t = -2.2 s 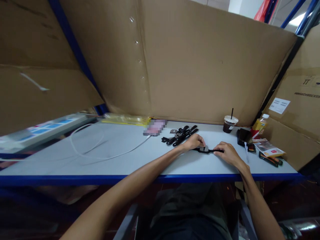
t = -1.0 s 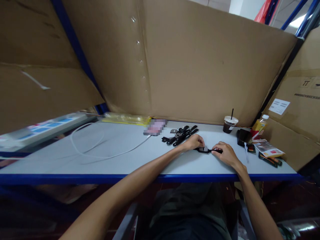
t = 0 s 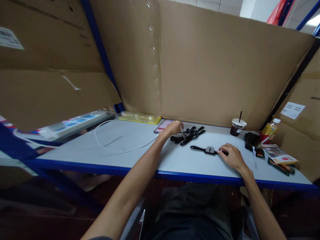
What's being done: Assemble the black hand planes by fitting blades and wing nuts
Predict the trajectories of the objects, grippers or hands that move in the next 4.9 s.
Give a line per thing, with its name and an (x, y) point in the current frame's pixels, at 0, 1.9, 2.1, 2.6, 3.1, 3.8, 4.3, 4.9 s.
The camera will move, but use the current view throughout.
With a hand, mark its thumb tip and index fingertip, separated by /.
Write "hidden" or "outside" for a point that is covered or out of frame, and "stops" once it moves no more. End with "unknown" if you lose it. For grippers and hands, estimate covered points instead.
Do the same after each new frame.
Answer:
black blade cap: (174, 139) (172, 138) (186, 132) (210, 142) (211, 149) stops
small silver wing nut: hidden (199, 141) (199, 141) (199, 141) (199, 141) (199, 141) (199, 140) (206, 142)
left hand: (179, 130)/(183, 129) (174, 137)/(173, 136) (187, 133)/(185, 133) (210, 141)/(208, 143) (208, 147)/(208, 149) (193, 134)/(196, 135) (198, 142)/(198, 142) (205, 144)/(207, 145)

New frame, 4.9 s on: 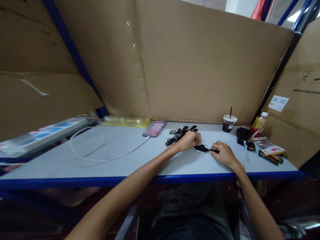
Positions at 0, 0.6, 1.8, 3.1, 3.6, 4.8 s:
left hand: (197, 142)/(199, 144) (199, 144)/(201, 147) (204, 144)/(208, 145) stops

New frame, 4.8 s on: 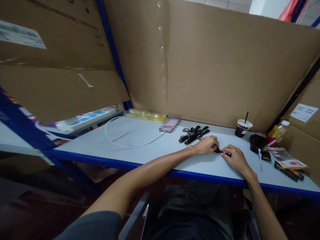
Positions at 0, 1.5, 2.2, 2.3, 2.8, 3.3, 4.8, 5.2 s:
left hand: (215, 146)/(218, 149) (211, 144)/(218, 149) (208, 142)/(212, 146) (208, 143)/(210, 147) (210, 148)/(215, 147) (206, 149)/(214, 150) (211, 145)/(214, 145) (211, 145)/(214, 150)

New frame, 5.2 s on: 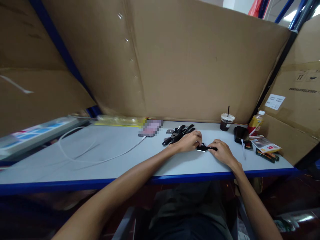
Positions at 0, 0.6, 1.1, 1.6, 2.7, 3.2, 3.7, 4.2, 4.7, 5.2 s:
black hand plane body: (202, 149) (202, 148) (202, 148) (203, 148) (203, 149) (203, 148) (204, 148) (204, 149) (204, 149) (209, 144)
black blade cap: (202, 147) (202, 146) (202, 146) (203, 146) (203, 147) (203, 146) (204, 147) (204, 147) (204, 147) (209, 142)
small silver wing nut: (202, 144) (201, 144) (201, 144) (202, 145) (202, 146) (202, 145) hidden hidden hidden (210, 141)
left hand: (197, 142)/(201, 147) (195, 141)/(201, 146) (195, 141)/(202, 144) (197, 148)/(195, 148) (197, 151)/(199, 147) (199, 148)/(199, 144) (201, 147)/(201, 145) (201, 146)/(201, 147) (201, 146)/(202, 148) (180, 129)/(179, 131)
right hand: (210, 149)/(206, 148) (210, 149)/(206, 148) (210, 149)/(206, 148) (209, 149)/(206, 147) (210, 151)/(203, 145) (209, 150)/(205, 147) (209, 150)/(204, 147) (209, 150)/(204, 148) (209, 150)/(204, 148) (216, 148)/(215, 147)

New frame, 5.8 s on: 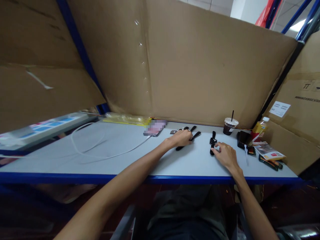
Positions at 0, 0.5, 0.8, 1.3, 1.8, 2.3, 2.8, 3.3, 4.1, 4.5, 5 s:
black hand plane body: (189, 140) (200, 149) (201, 148) (201, 148) (206, 150) (208, 147) (208, 146) (209, 147) (204, 150) stops
slotted steel blade: hidden hidden (179, 136) (179, 136) (179, 136) (180, 136) (180, 136) (186, 133) (203, 144) (203, 146) (203, 148)
left hand: (191, 142)/(189, 143) (196, 146)/(201, 149) (202, 150)/(201, 148) (202, 150)/(201, 149) (202, 146)/(206, 146) (188, 139)/(191, 138) (177, 140)/(179, 137) (184, 133)/(186, 133) (202, 141)/(206, 143) (202, 144)/(204, 144) (203, 145)/(205, 146)
right hand: (213, 148)/(215, 147) (212, 151)/(210, 151) (217, 148)/(215, 144) (216, 148)/(214, 149) (213, 148)/(214, 149) (215, 149)/(215, 149) (217, 149)/(216, 147) (216, 149)/(214, 147) (212, 152)/(208, 149) stops

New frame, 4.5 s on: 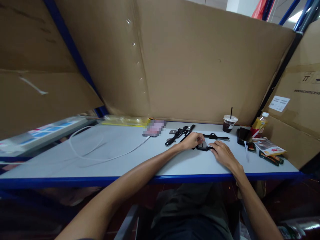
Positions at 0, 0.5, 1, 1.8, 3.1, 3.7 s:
black blade cap: hidden hidden hidden (190, 146) (202, 145) (202, 146)
left hand: (202, 142)/(204, 143) (203, 143)/(205, 144) (204, 143)/(205, 144) (187, 145)/(189, 147) (199, 142)/(200, 144) (184, 125)/(186, 124)

